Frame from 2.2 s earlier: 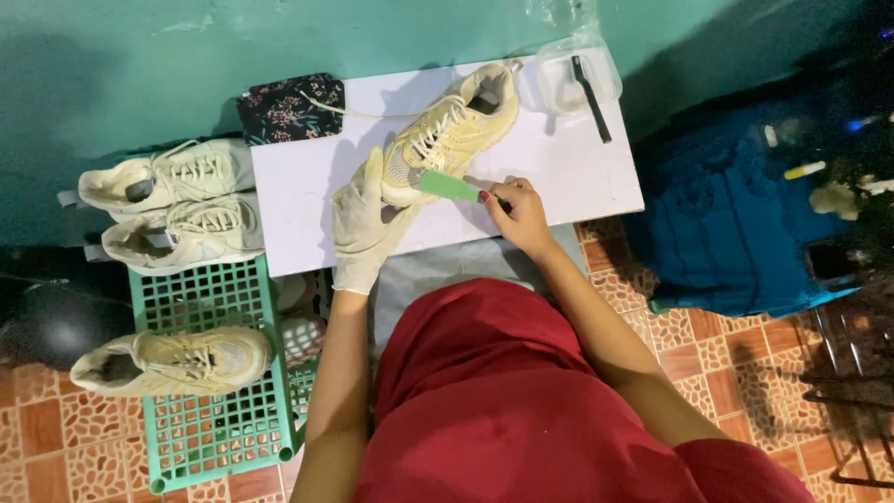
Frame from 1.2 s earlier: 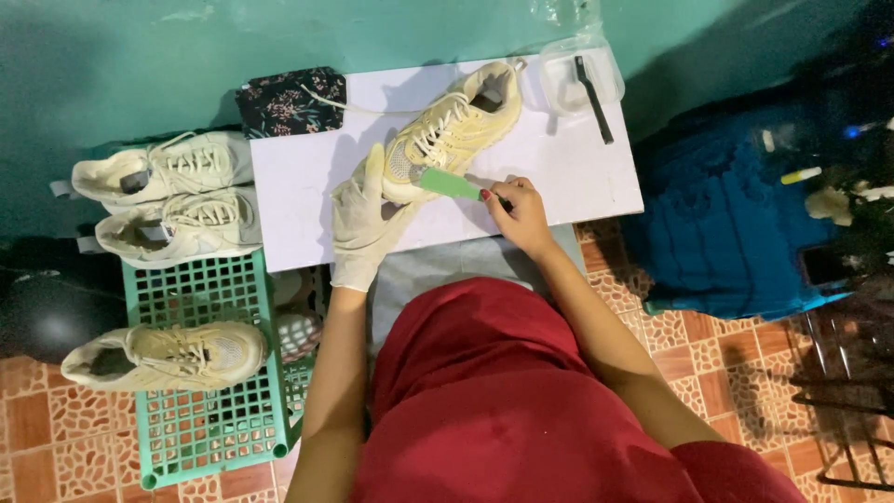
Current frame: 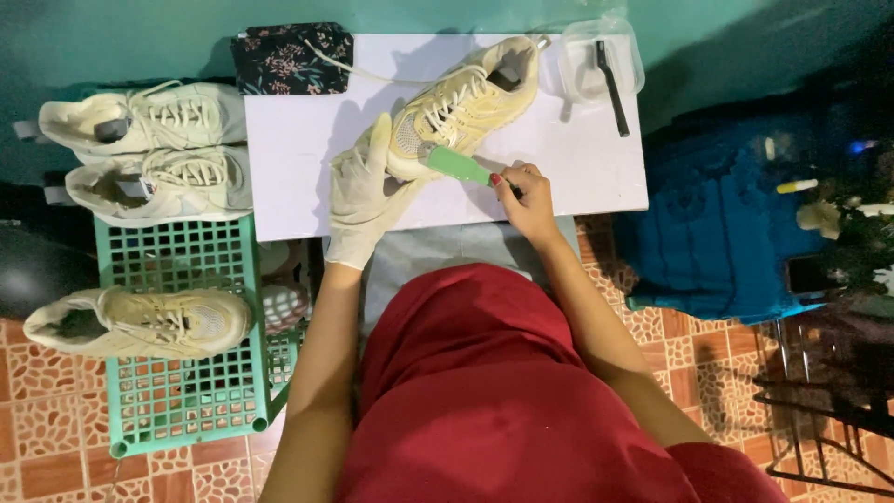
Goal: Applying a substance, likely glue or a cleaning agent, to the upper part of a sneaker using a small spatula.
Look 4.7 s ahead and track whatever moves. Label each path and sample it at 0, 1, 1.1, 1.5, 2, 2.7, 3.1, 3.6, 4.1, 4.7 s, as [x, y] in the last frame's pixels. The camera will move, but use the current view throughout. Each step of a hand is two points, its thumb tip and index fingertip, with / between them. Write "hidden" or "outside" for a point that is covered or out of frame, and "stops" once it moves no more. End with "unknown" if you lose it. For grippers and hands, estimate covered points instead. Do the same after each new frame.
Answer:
green spatula-like brush: [465, 169] [467, 163] [476, 150] [464, 165] [466, 164] [471, 157] [486, 144] [474, 147] [467, 159] [470, 148]
right hand: [493, 174]/[502, 200] [492, 171]/[498, 196] [501, 164]/[501, 191] [491, 174]/[497, 197] [494, 173]/[500, 197] [500, 171]/[501, 197] [512, 162]/[514, 193] [502, 164]/[502, 188] stops

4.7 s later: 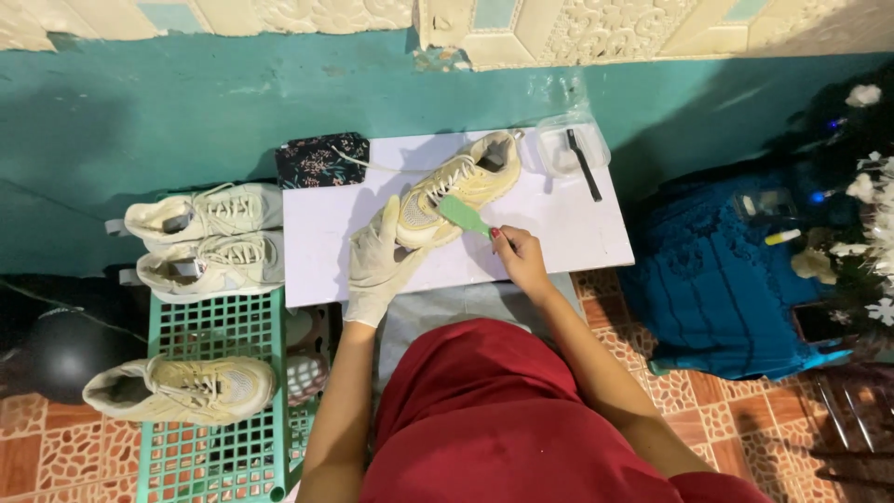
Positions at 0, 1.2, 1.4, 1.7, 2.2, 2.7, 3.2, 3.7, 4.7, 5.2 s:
green spatula-like brush: [469, 219] [434, 229] [439, 221] [432, 236] [431, 246] [432, 242] [433, 232] stops
right hand: [494, 231]/[494, 253] [462, 242]/[458, 254] [468, 238]/[461, 248] [460, 245]/[459, 258] [456, 247]/[461, 261] [458, 245]/[463, 262] stops

